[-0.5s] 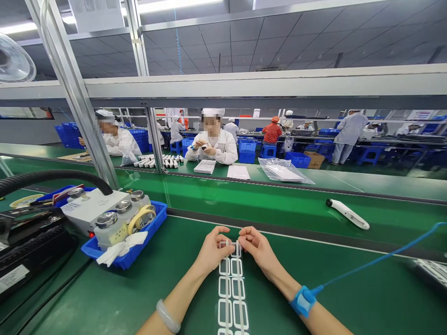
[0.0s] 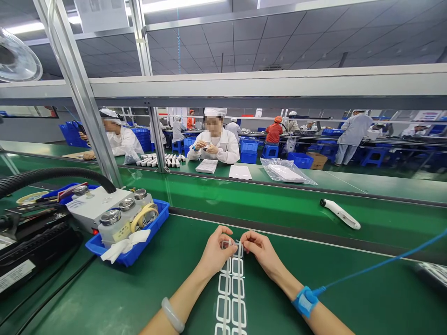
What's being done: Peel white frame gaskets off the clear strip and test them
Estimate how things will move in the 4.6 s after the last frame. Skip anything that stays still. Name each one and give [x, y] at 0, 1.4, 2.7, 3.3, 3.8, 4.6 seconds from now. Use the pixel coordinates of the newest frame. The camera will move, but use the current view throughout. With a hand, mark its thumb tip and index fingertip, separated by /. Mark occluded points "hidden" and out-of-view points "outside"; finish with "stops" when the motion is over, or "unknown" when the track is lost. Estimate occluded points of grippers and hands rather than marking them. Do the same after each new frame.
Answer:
clear strip of white frame gaskets: [231, 296] [243, 319] [240, 330] [237, 301] [235, 297] [239, 265]
white infrared thermometer: [341, 214] [341, 214] [341, 214] [341, 214] [341, 214] [254, 194]
white frame gasket: hidden hidden hidden [239, 245] [240, 247] [264, 188]
left hand: [240, 247]/[232, 235] [225, 230]/[217, 220] [226, 231]/[221, 223] [238, 241]/[231, 234] [239, 242]/[233, 235] [231, 222]/[228, 212]

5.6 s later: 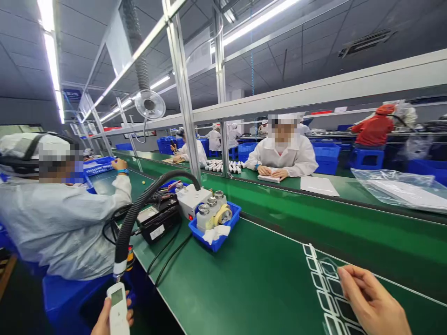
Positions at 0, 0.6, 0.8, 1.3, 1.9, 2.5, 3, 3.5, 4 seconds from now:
clear strip of white frame gaskets: [328, 293] [328, 293] [328, 293] [328, 293] [328, 293] [328, 293] [328, 293] [331, 287] [325, 284]
white infrared thermometer: [119, 315] [226, 289] [297, 271] [314, 285] [318, 289] [317, 290] [316, 300] [351, 214] [340, 210]
white frame gasket: [330, 269] [314, 252] [320, 247] [314, 258] [315, 263] [318, 266] [331, 296] hidden hidden
left hand: [118, 292]/[125, 293] [222, 258]/[237, 275] [289, 237]/[307, 265] [304, 251]/[323, 277] [318, 260]/[325, 277] [326, 271]/[328, 281] [332, 299]/[334, 311] [322, 258]/[306, 228] [314, 228]/[309, 231]
right hand: [340, 273]/[340, 274] [325, 251]/[327, 260] [333, 240]/[334, 252] [325, 246]/[327, 259] [325, 251]/[327, 263] [324, 250]/[316, 250] [351, 320]/[334, 294] [352, 219]/[362, 221] [345, 245]/[340, 249]

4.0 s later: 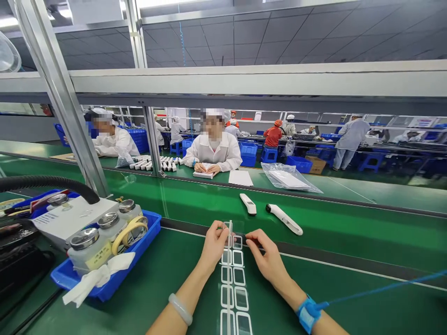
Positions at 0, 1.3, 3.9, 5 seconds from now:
clear strip of white frame gaskets: [234, 284] [238, 286] [248, 320] [248, 320]
white infrared thermometer: [284, 220] [284, 220] hidden [205, 324]
white frame gasket: [237, 242] [243, 245] [223, 320] [211, 280]
left hand: [229, 225]/[226, 229] [244, 246]/[232, 229] outside/[102, 307] [211, 264]/[225, 280]
right hand: [250, 237]/[247, 241] [246, 235]/[245, 237] [245, 250]/[248, 264] [225, 251]/[228, 263]

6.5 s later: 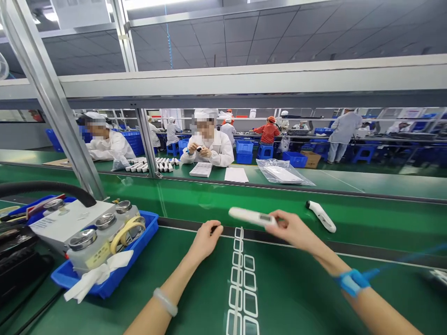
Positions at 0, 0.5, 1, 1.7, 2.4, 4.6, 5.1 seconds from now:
clear strip of white frame gaskets: [243, 287] [237, 279] [242, 286] [240, 285] [241, 287] [239, 324] [239, 324]
white infrared thermometer: [253, 218] [270, 202] [256, 203] [256, 203] [256, 203] hidden hidden
white infrared thermometer: [321, 216] [321, 216] [321, 216] [321, 216] [274, 210] hidden hidden
white frame gasket: [249, 262] [249, 262] [242, 255] [245, 256] [281, 196] [218, 276] [216, 278]
left hand: [229, 227]/[228, 228] [236, 228]/[234, 231] [229, 224]/[222, 223] [244, 250]/[233, 238] [239, 255]/[236, 238] unknown
right hand: [267, 225]/[268, 224] [267, 209]/[270, 207] [245, 242]/[243, 243] [247, 243]/[248, 249] [273, 216]/[279, 201] [233, 249]/[236, 260] [226, 251]/[231, 262]

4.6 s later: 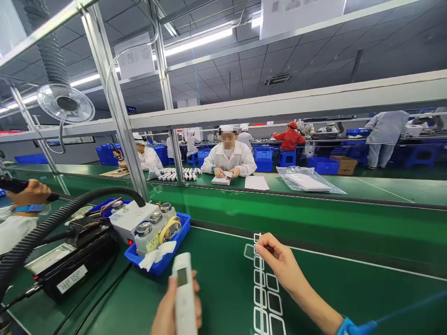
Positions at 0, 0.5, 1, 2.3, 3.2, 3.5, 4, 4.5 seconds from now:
clear strip of white frame gaskets: [267, 293] [267, 293] [267, 293] [267, 293] [272, 273] [271, 274] [261, 285] [257, 289]
white infrared thermometer: hidden [248, 270] [240, 266] [238, 268] [286, 204] [277, 203] stops
white frame gasket: [249, 251] [247, 258] [244, 261] [254, 272] hidden hidden hidden hidden
white frame gasket: hidden hidden hidden hidden [276, 258] [276, 258] [276, 258] [263, 284]
right hand: [258, 243]/[261, 254] [253, 245]/[257, 255] [249, 250]/[254, 260] [252, 254]/[249, 257] [293, 213]/[295, 213] [271, 232]/[270, 224] [266, 253]/[265, 251] [267, 271]/[268, 282]

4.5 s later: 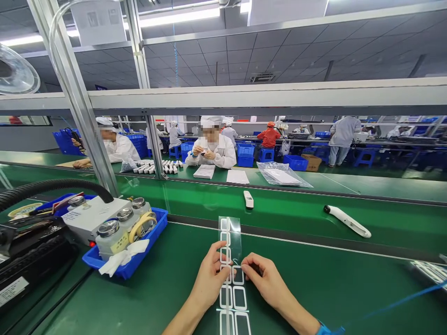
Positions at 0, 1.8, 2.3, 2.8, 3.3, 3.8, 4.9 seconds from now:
clear strip of white frame gaskets: [232, 281] [216, 280] stops
white infrared thermometer: [347, 221] hidden hidden hidden [220, 266] [223, 269] [227, 277]
white frame gasket: [238, 274] [233, 260] [232, 260] [230, 240] [231, 236] [224, 244] [231, 251]
right hand: [242, 262]/[243, 272] [238, 268]/[239, 261] [239, 256]/[239, 264] [238, 233]/[239, 242] [238, 226]/[241, 235] [230, 234]/[233, 242] [230, 236]/[227, 240]

